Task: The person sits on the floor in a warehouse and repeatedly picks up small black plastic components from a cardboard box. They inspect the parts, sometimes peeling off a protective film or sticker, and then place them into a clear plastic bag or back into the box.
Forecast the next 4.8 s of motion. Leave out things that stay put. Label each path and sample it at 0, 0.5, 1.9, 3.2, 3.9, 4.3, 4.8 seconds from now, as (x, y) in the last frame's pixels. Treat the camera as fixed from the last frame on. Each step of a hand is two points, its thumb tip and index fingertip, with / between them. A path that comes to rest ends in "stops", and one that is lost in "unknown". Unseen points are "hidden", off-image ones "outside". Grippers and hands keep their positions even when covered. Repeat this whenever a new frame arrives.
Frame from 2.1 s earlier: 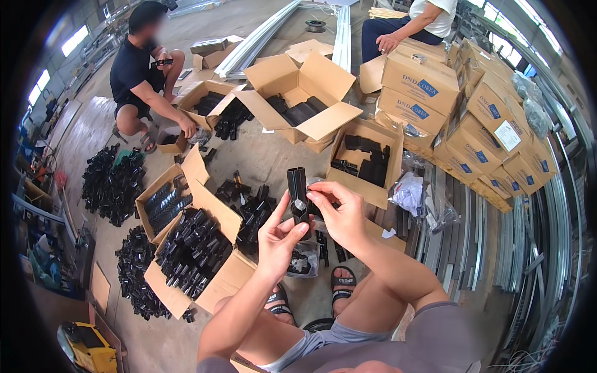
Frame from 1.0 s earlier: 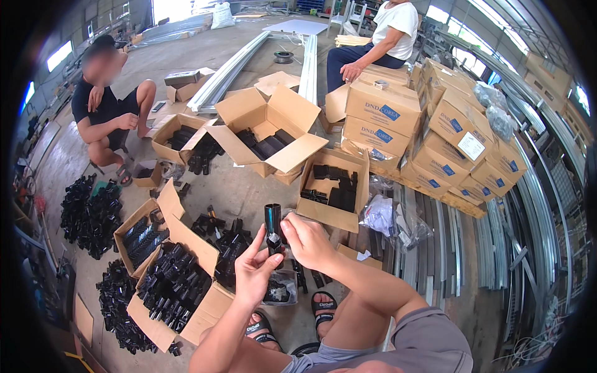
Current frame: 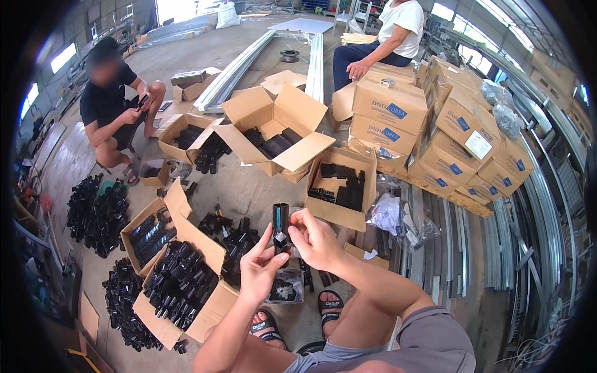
black tubular pipe clamp: (281, 228) (284, 229) (279, 244) (262, 243) (262, 246) (265, 243) (269, 239)
left hand: (287, 258)/(270, 226) (288, 258)/(275, 225) (283, 262)/(282, 247) (256, 261)/(251, 238) (257, 262)/(254, 242) (301, 236)/(301, 237) (260, 255)/(258, 241)
right hand: (292, 226)/(294, 226) (298, 218)/(297, 212) (282, 243)/(277, 228) (320, 235)/(321, 236) (318, 238)/(317, 239) (325, 224)/(322, 225) (289, 210)/(287, 202)

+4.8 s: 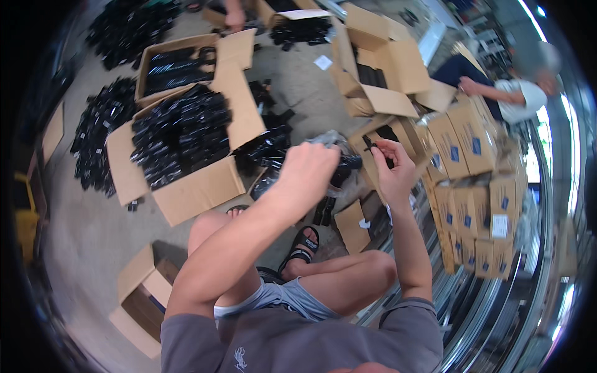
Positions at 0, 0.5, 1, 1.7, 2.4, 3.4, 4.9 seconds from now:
black tubular pipe clamp: (341, 163) (343, 183) (340, 189) (357, 182) (363, 187) (347, 139) (374, 167)
small black bolt: (369, 145) (348, 181) (347, 189) hidden hidden hidden hidden
left hand: (318, 171)/(328, 156) (319, 191)/(339, 168) (321, 198)/(341, 174) (343, 201)/(362, 170) (344, 207)/(360, 177) (339, 164)/(341, 127) (366, 197)/(364, 157)
right hand: (374, 152)/(378, 143) (356, 187)/(358, 183) (353, 194)/(354, 191) (379, 181)/(373, 166) (383, 183)/(379, 169) (265, 200)/(267, 196) (384, 176)/(386, 170)

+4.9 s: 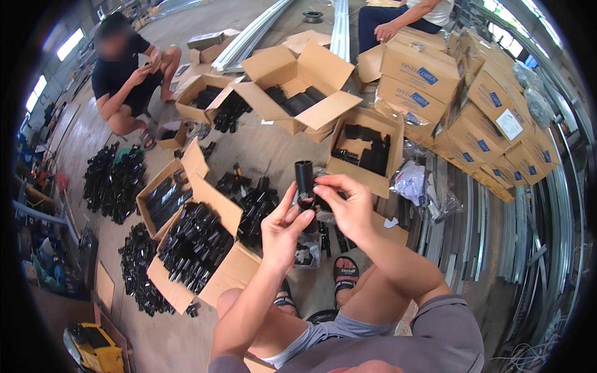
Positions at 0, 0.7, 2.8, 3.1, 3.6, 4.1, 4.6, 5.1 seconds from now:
black tubular pipe clamp: (305, 187) (306, 191) (319, 191) (344, 188) (191, 201) (195, 214) hidden hidden
left hand: (313, 216)/(295, 185) (310, 218)/(294, 188) (317, 219)/(305, 188) (316, 223)/(316, 192) (187, 219)/(184, 198) (167, 259)/(162, 244) (194, 248)/(185, 245) (194, 247)/(185, 242)
right hand: (317, 188)/(318, 182) (317, 191)/(318, 186) (327, 186)/(327, 204) (344, 185)/(353, 206) (328, 189)/(329, 210) (312, 208)/(312, 224) (304, 216)/(306, 227) (303, 222)/(302, 228)

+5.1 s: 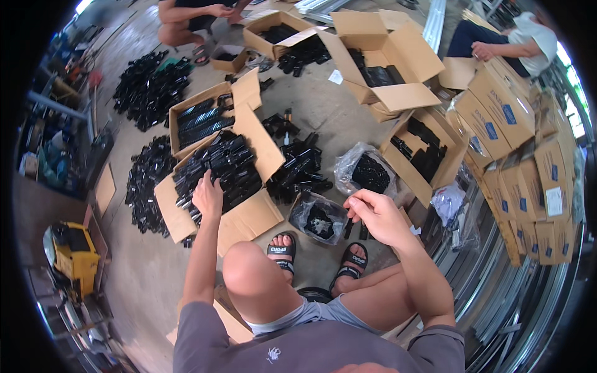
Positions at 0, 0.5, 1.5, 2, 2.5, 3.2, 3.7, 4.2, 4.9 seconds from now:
black pipe clamp half: (349, 227) (349, 227) (349, 227) (361, 218) (382, 202) (359, 227) (399, 216) (384, 201) (373, 207)
black pipe clamp half: hidden hidden hidden hidden (385, 201) (343, 207) (330, 196) (340, 208) (347, 212)
left hand: (217, 179)/(209, 171) (357, 257)/(359, 246) (347, 294)/(362, 275) (357, 288)/(374, 269) (352, 224)/(338, 194) (344, 217)/(348, 196) (324, 193)/(329, 180) (351, 224)/(349, 198) (357, 239)/(353, 206)
right hand: (354, 201)/(349, 206) (464, 160)/(453, 158) (352, 238)/(354, 234) (353, 227)/(357, 228) (378, 195)/(387, 199) (360, 224)/(352, 238) (402, 194)/(384, 191) (391, 198)/(374, 183) (369, 208)/(366, 195)

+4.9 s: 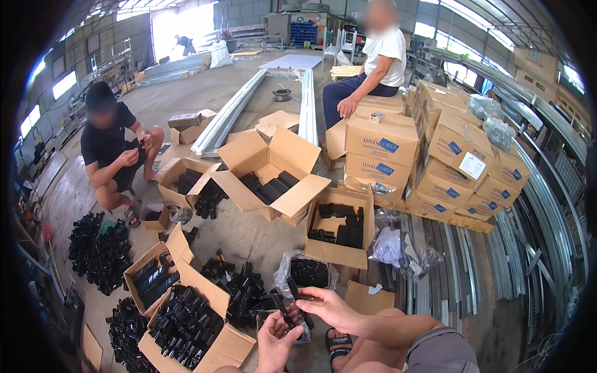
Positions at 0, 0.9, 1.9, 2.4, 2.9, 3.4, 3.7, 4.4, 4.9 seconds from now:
black pipe clamp half: (299, 301) (295, 309) (301, 311) (302, 312) (303, 317) (308, 316) (309, 318) (252, 287) (252, 287)
black pipe clamp half: (285, 314) (295, 315) (300, 313) (302, 315) (302, 320) (308, 319) (309, 320) (252, 289) (253, 289)
left hand: (303, 329)/(288, 308) (307, 327)/(297, 308) (310, 333)/(302, 322) (314, 336)/(310, 322) (315, 337)/(310, 321) (319, 336)/(314, 320) (316, 333)/(312, 324) (247, 307)/(239, 293) (242, 305)/(241, 297)
right hand: (300, 303)/(295, 294) (293, 309)/(291, 299) (298, 312)/(302, 309) (298, 311)/(300, 308) (299, 311)/(290, 295) (303, 309)/(295, 294) (305, 309)/(298, 296) (312, 298)/(313, 299) (311, 278)/(313, 274)

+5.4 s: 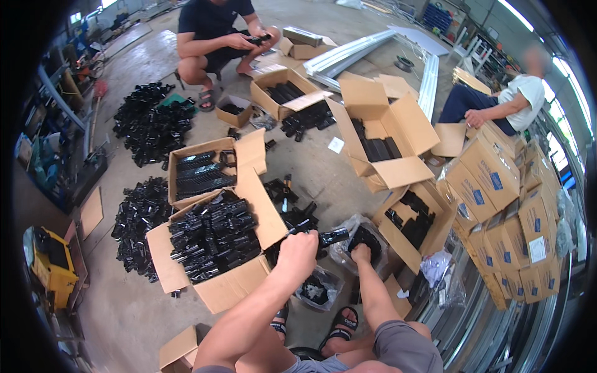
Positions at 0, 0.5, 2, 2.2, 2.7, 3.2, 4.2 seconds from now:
black pipe clamp half: (326, 239) (328, 240) (347, 260) (350, 262) (350, 266) (357, 259) (336, 231)
black pipe clamp half: (326, 241) (329, 242) (347, 262) (350, 263) (350, 268) (356, 261) (337, 233)
left hand: (308, 252)/(309, 243) (311, 249)/(313, 243) (321, 267)/(325, 255) (325, 270)/(331, 257) (329, 275)/(350, 251) (336, 278)/(357, 250) (335, 266)/(324, 219)
right hand: (355, 250)/(355, 249) (357, 254)/(357, 251) (367, 263)/(369, 260) (370, 260)/(372, 257) (364, 268)/(363, 265) (391, 246)/(390, 241) (305, 293)/(306, 289)

